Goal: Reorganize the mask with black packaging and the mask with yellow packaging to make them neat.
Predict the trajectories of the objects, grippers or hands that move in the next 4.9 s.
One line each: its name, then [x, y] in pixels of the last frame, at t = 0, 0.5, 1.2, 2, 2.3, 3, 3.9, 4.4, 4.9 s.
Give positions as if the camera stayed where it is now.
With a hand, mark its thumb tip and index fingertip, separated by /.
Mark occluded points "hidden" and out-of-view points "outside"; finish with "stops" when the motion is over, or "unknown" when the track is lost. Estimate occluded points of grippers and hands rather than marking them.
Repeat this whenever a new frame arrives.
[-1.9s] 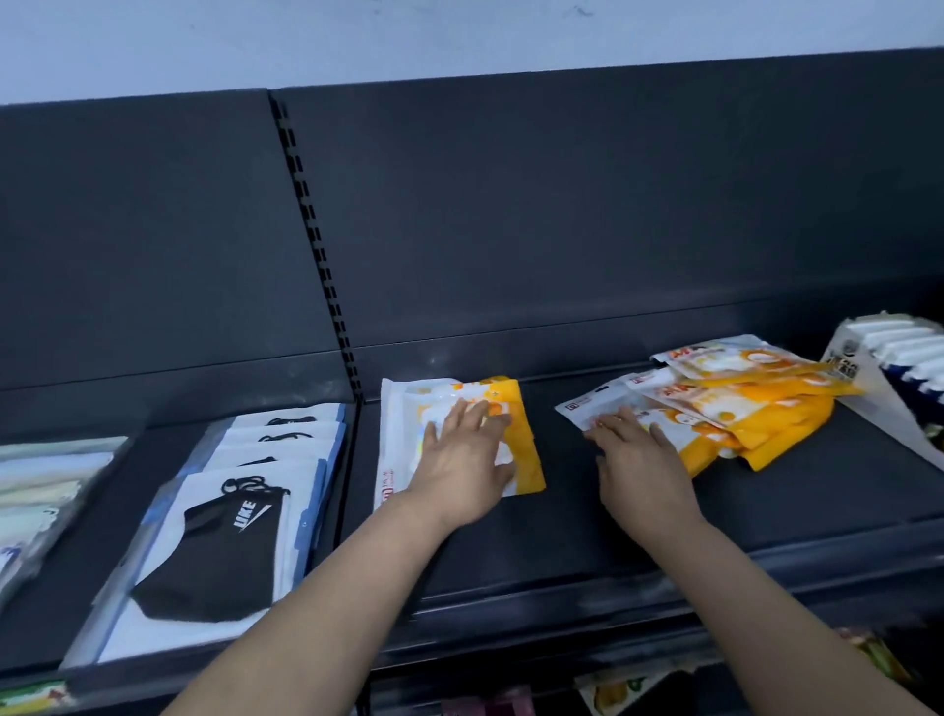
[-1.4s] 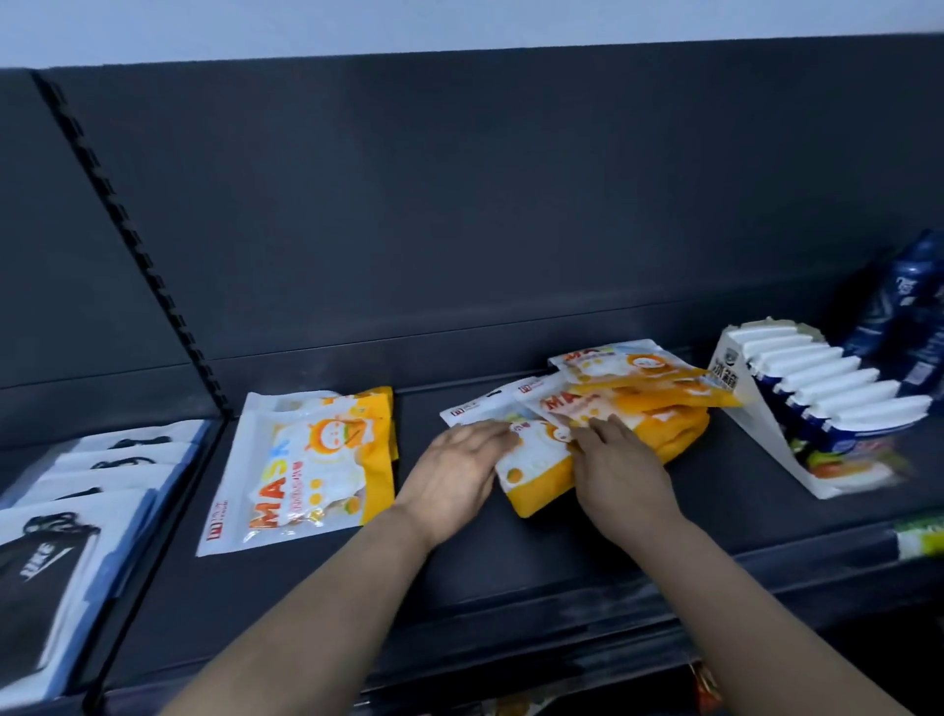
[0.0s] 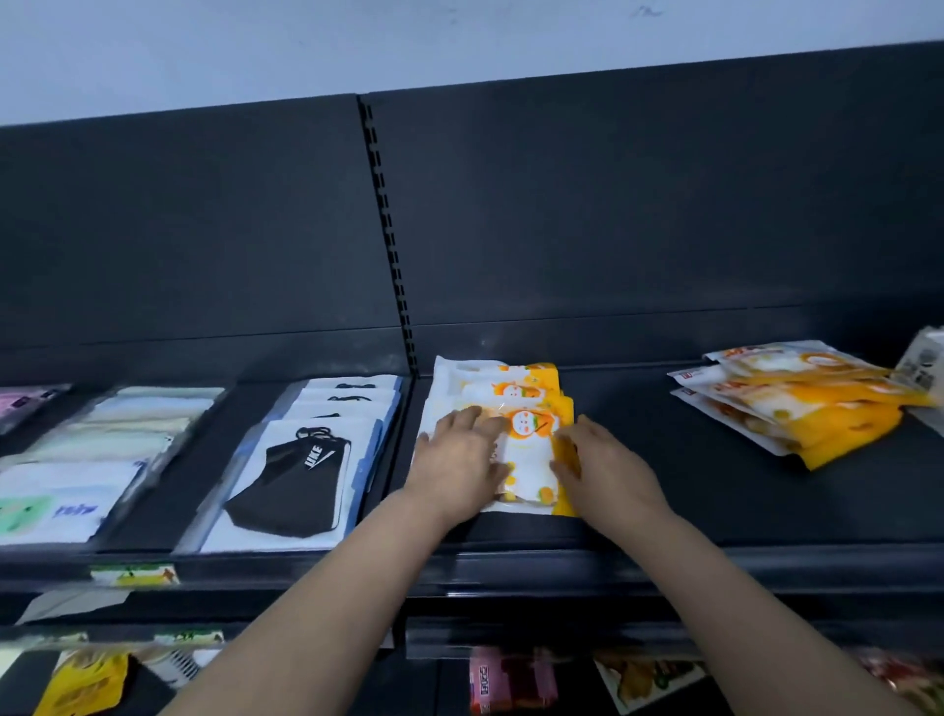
yellow and white mask packet: hidden [800, 398] [817, 386] [664, 391] [676, 388] [709, 347] stops
yellow and white mask packet: [804, 365] [804, 365] [804, 365] [804, 365] [807, 381] [765, 394] [700, 407] [735, 359] [735, 359]
yellow and white mask packet: hidden hidden hidden [913, 395] [913, 395] [913, 395] [911, 392] [747, 385] [697, 425]
left hand: [506, 462]/[505, 414] [700, 422]/[701, 402] [789, 410]/[795, 391] [678, 428]/[651, 386] [681, 422]/[665, 385] [718, 412]/[745, 373] [681, 440]/[682, 411] [595, 358]/[594, 325] [666, 474]/[664, 422]
right hand: [554, 455]/[556, 430] [795, 447]/[775, 430] [842, 406]/[807, 392] [762, 419]/[770, 408] [781, 399]/[807, 356] [833, 419]/[810, 365] [838, 417]/[834, 373] [760, 464]/[700, 407] [702, 461]/[691, 428]

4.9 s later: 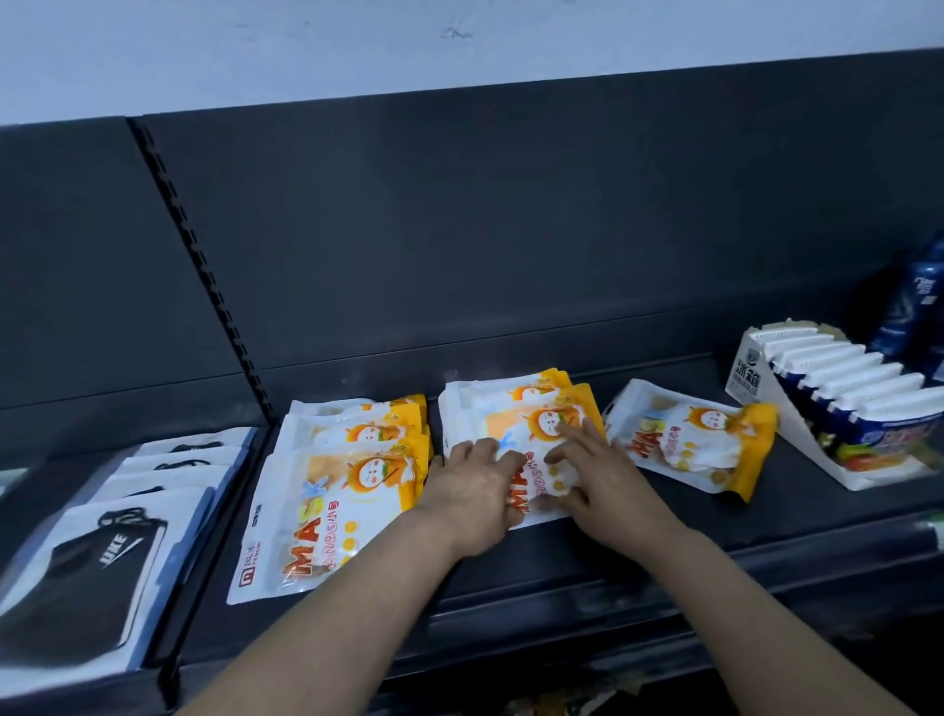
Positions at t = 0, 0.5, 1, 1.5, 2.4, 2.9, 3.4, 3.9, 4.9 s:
yellow and white mask packet: [516, 462] [559, 456] [581, 405] [581, 405] [581, 405] [581, 405] [581, 405] [588, 396] [615, 412]
yellow and white mask packet: [690, 440] [699, 427] [719, 379] [643, 413] [594, 502] [588, 486] [590, 487] [597, 482] [593, 502]
left hand: [521, 506]/[520, 449] [554, 482]/[556, 425] [597, 429]/[595, 395] [467, 419]/[446, 399] [564, 470]/[469, 421] [565, 460]/[493, 419] [556, 405]/[527, 372] [552, 415]/[520, 390] [519, 419]/[511, 401]
right hand: [555, 487]/[544, 453] [679, 475]/[680, 423] [729, 425]/[712, 375] [661, 451]/[618, 415] [566, 527]/[574, 423] [587, 509]/[593, 421] [564, 484]/[577, 403] [571, 486]/[597, 397] [597, 423]/[580, 396]

